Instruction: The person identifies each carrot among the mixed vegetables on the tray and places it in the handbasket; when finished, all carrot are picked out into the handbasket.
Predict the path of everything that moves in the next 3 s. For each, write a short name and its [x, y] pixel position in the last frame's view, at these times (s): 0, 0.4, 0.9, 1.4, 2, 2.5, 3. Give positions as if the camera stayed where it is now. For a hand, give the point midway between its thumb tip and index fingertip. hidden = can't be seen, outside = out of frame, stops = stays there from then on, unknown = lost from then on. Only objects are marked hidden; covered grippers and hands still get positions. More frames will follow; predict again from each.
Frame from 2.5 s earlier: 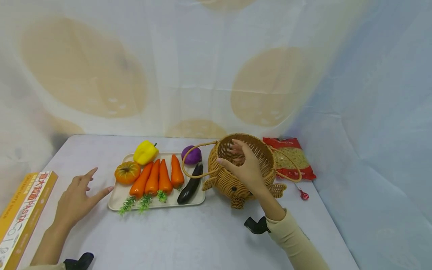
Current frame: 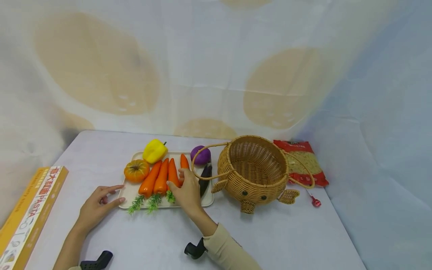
orange carrot with green leaves: [173, 174] [173, 174] [172, 177] [171, 175] [170, 169] [186, 162] [211, 154]
right hand: [174, 175] [174, 178] [171, 186] [171, 187] [176, 177] [195, 169] [222, 159]

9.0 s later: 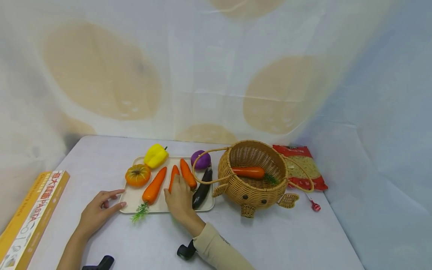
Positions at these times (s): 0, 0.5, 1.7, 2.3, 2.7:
orange carrot with green leaves: [174, 179] [172, 182] [172, 175] [193, 175] [217, 166]
right hand: [170, 184] [170, 189] [177, 180] [198, 179] [223, 169]

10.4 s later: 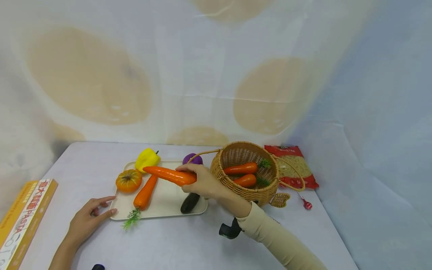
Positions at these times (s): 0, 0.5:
orange carrot: [172, 175] [202, 168]
right hand: [179, 180] [208, 170]

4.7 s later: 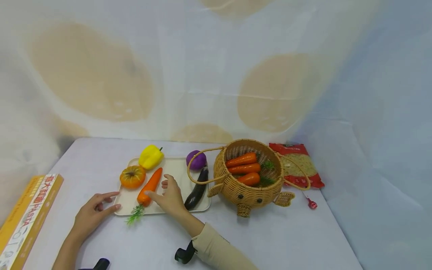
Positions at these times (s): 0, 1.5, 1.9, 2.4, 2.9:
orange carrot with green leaves: [150, 187] [164, 182] [165, 175] [171, 170] [202, 157]
right hand: [157, 183] [165, 187] [167, 181] [178, 174] [211, 159]

